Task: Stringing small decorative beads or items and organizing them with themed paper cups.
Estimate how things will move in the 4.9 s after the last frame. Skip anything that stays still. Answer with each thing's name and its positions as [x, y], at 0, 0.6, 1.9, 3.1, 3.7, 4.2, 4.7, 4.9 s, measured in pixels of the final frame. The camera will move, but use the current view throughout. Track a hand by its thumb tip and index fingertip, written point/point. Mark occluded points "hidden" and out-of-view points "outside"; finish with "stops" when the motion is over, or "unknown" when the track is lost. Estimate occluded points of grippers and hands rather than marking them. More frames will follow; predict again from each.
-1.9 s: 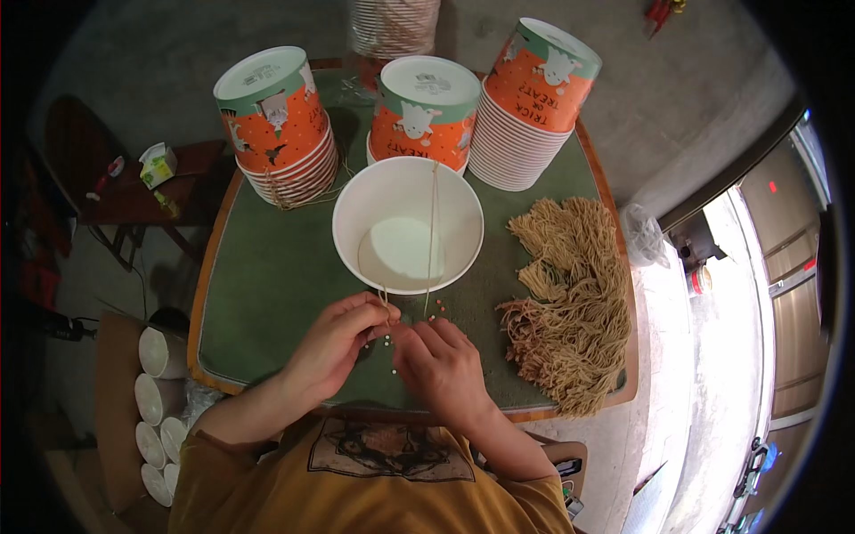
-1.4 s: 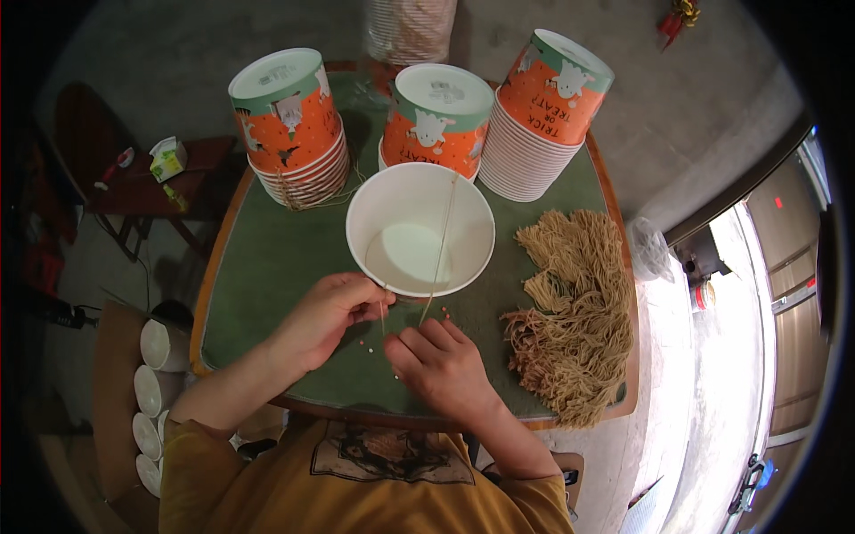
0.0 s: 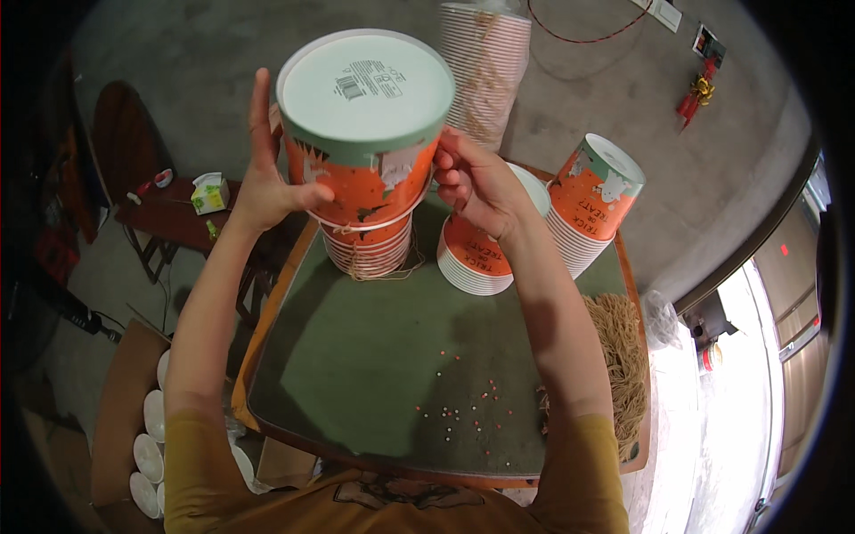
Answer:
orange Halloween paper bucket: [363, 133] [367, 133] [362, 181] stops
orange Halloween paper bucket: [484, 234] [484, 234] [484, 234] [517, 188] [533, 237] [465, 332] [481, 344] [482, 346]
strand of tan twine: hidden hidden hidden hidden hidden hidden [581, 408] [568, 427]
left hand: [335, 202]/[257, 73] [343, 161]/[302, 75] [339, 210]/[304, 143] [467, 286]/[456, 242] [477, 269]/[478, 222] [440, 383]/[467, 370] [473, 453]/[506, 410] [469, 473]/[487, 422]
right hand: [441, 127]/[428, 130] [422, 138]/[416, 134] [417, 207]/[425, 189] [553, 178]/[556, 172] [589, 333]/[602, 319] [575, 391]/[577, 388] [502, 446]/[505, 429] [483, 466]/[483, 449]

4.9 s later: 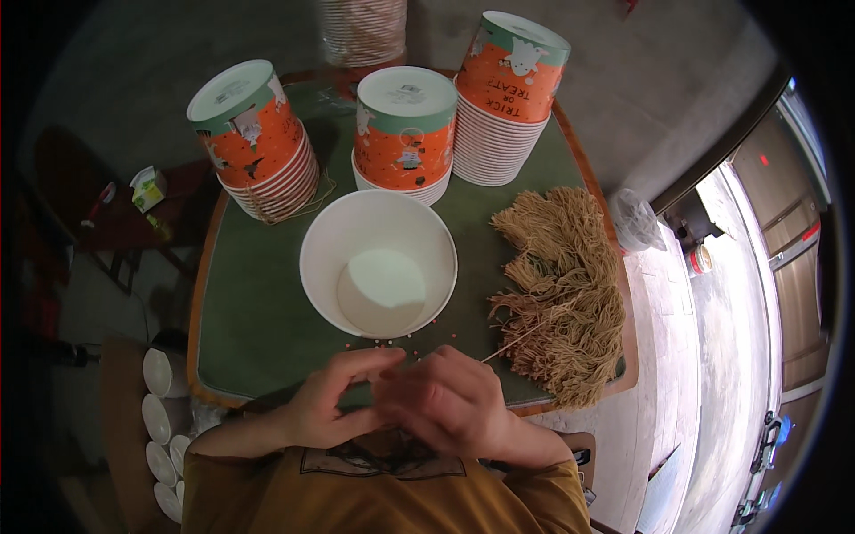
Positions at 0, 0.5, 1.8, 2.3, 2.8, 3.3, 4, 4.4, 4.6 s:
orange Halloween paper bucket: [378, 264] [378, 264] [378, 264] [379, 263] [358, 252] [360, 255] [381, 262] stops
strand of tan twine: [500, 352] [424, 355] [415, 361] [431, 328] [387, 316] [389, 318] [414, 293] [413, 277] [428, 275]
left hand: [393, 417]/[392, 354] [401, 382]/[406, 364] [399, 364]/[399, 355] [404, 343]/[415, 303] [371, 317]/[395, 279] [375, 316]/[397, 282] [389, 281]/[382, 279] [415, 276]/[424, 257] [425, 286]/[438, 270]
right hand: [400, 409]/[386, 389] [440, 338]/[434, 348] [419, 366]/[424, 360] [433, 339]/[439, 334] [401, 312]/[408, 305] [401, 307]/[407, 301] [425, 305]/[438, 295] [422, 281]/[426, 282] [436, 268]/[434, 270]

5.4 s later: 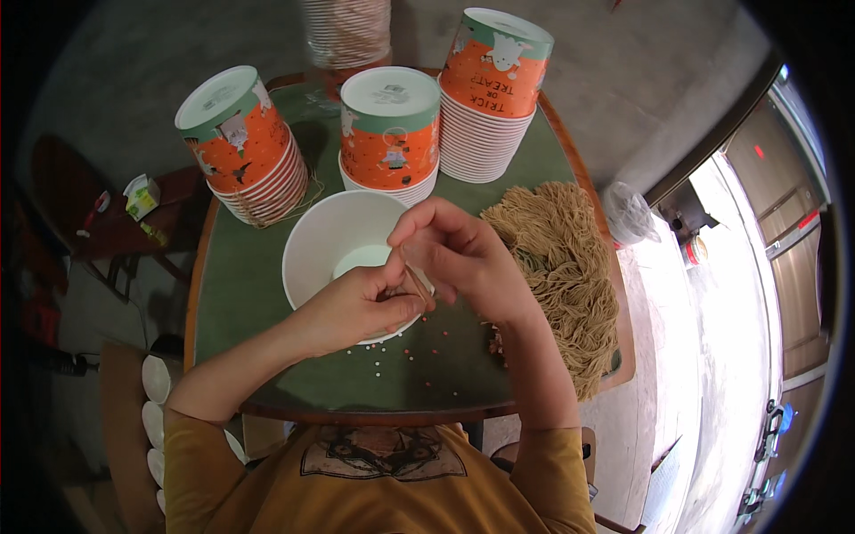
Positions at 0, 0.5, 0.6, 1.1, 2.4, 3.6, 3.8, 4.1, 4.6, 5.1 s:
strand of tan twine: [415, 280] [438, 280] [435, 281] [438, 282] [420, 309] stops
left hand: [420, 303]/[421, 305] [425, 295]/[426, 306] [424, 295]/[424, 306] [419, 294]/[429, 282] [406, 304]/[409, 299] [420, 302]/[421, 279] [419, 303]/[419, 281] unknown
right hand: [411, 241]/[400, 240] [439, 304]/[451, 288] [432, 310]/[446, 299] [444, 317]/[452, 299] [424, 312]/[434, 312] [428, 314]/[442, 301] [429, 312]/[438, 301] [436, 307]/[432, 305] stops

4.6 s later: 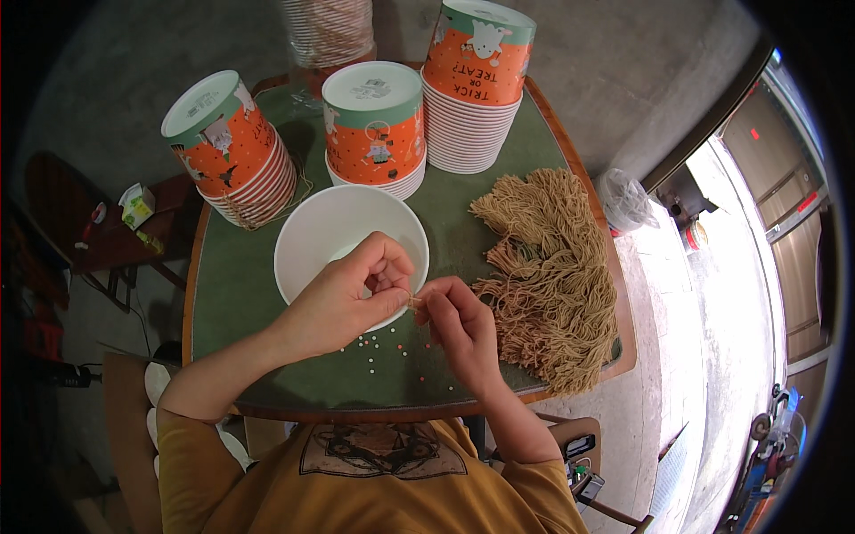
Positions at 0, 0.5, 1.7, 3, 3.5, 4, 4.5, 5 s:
orange Halloween paper bucket: [351, 256] [351, 256] [351, 256] [351, 256] [351, 256] [340, 242] stops
strand of tan twine: [414, 303] [412, 299] [405, 317] [417, 358] [420, 366] [410, 372] stops
right hand: [424, 300]/[421, 301] [422, 299]/[423, 302] [410, 325]/[415, 327] [359, 373]/[351, 374] [364, 388]/[358, 385] [357, 393]/[354, 387] [344, 395]/[344, 389] [345, 397]/[344, 389]

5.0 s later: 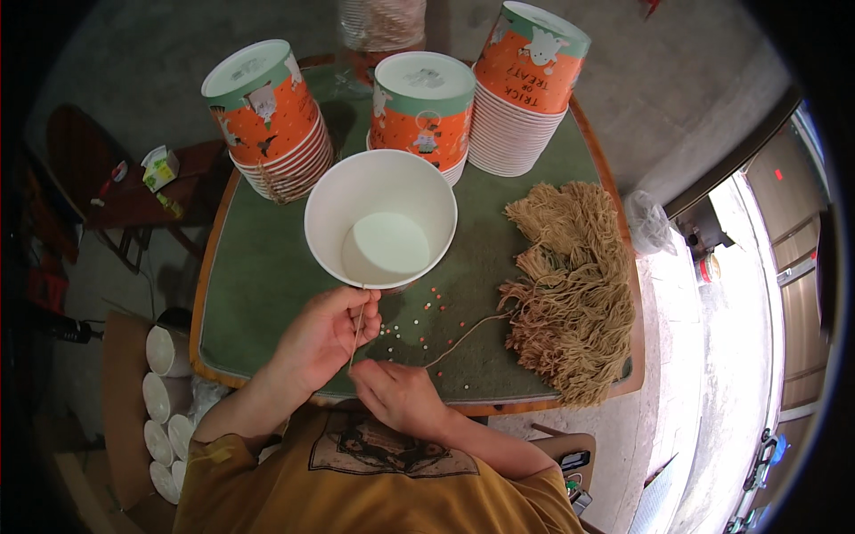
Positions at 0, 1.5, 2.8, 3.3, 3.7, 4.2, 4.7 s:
orange Halloween paper bucket: [381, 222] [317, 249] [348, 253] [349, 250] [356, 250] stops
strand of tan twine: [427, 364] [394, 231] [403, 213] [407, 211] [424, 218] [400, 239] [400, 245]
left hand: [360, 291]/[371, 296] [350, 321]/[350, 294] [316, 268]/[319, 250] [317, 262]/[328, 249] [350, 283]/[357, 272] [360, 289]/[364, 274] [362, 287]/[365, 271]
right hand: [358, 383]/[359, 375] [421, 293]/[405, 277] [417, 296]/[405, 275] [423, 291]/[408, 274] [404, 308]/[386, 275] [412, 309]/[394, 292] [413, 311]/[393, 293]

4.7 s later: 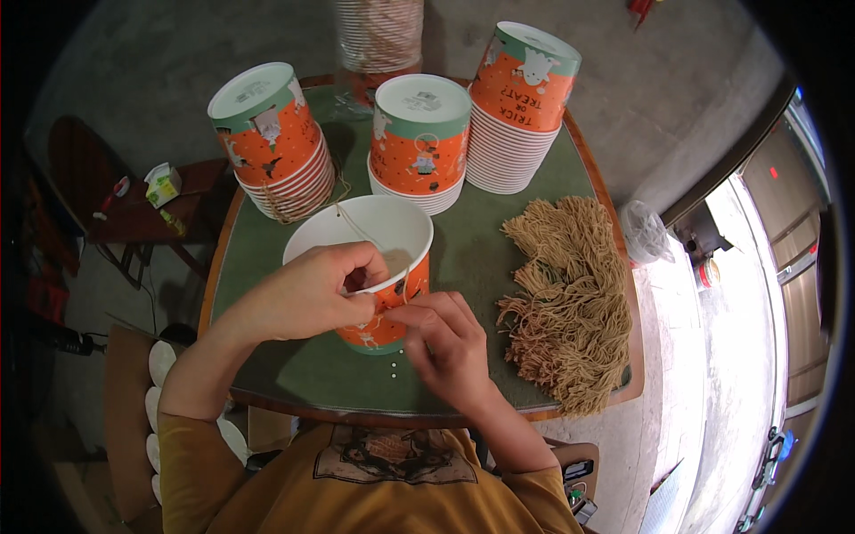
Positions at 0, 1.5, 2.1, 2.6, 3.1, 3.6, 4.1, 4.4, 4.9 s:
orange Halloween paper bucket: [365, 272] [377, 266] [369, 264] [368, 266] [369, 264] [372, 276] [394, 282] stops
strand of tan twine: [405, 264] [415, 202] [431, 243] [408, 280] [412, 279] [445, 295] [453, 281] [438, 265] [439, 252]
left hand: [369, 305]/[371, 290] [400, 295]/[391, 291] [375, 286]/[392, 255] [378, 297]/[398, 257] [384, 298]/[406, 275] [413, 315]/[409, 308] [444, 290]/[451, 294] [452, 311]/[457, 309] [460, 313]/[466, 319]
right hand: [417, 328]/[399, 310] [478, 277]/[480, 255] [421, 302]/[431, 299] [413, 302]/[423, 297] [412, 307]/[423, 305] [434, 328]/[444, 322] [482, 317]/[474, 303] [491, 310]/[481, 294] [482, 283]/[481, 269]

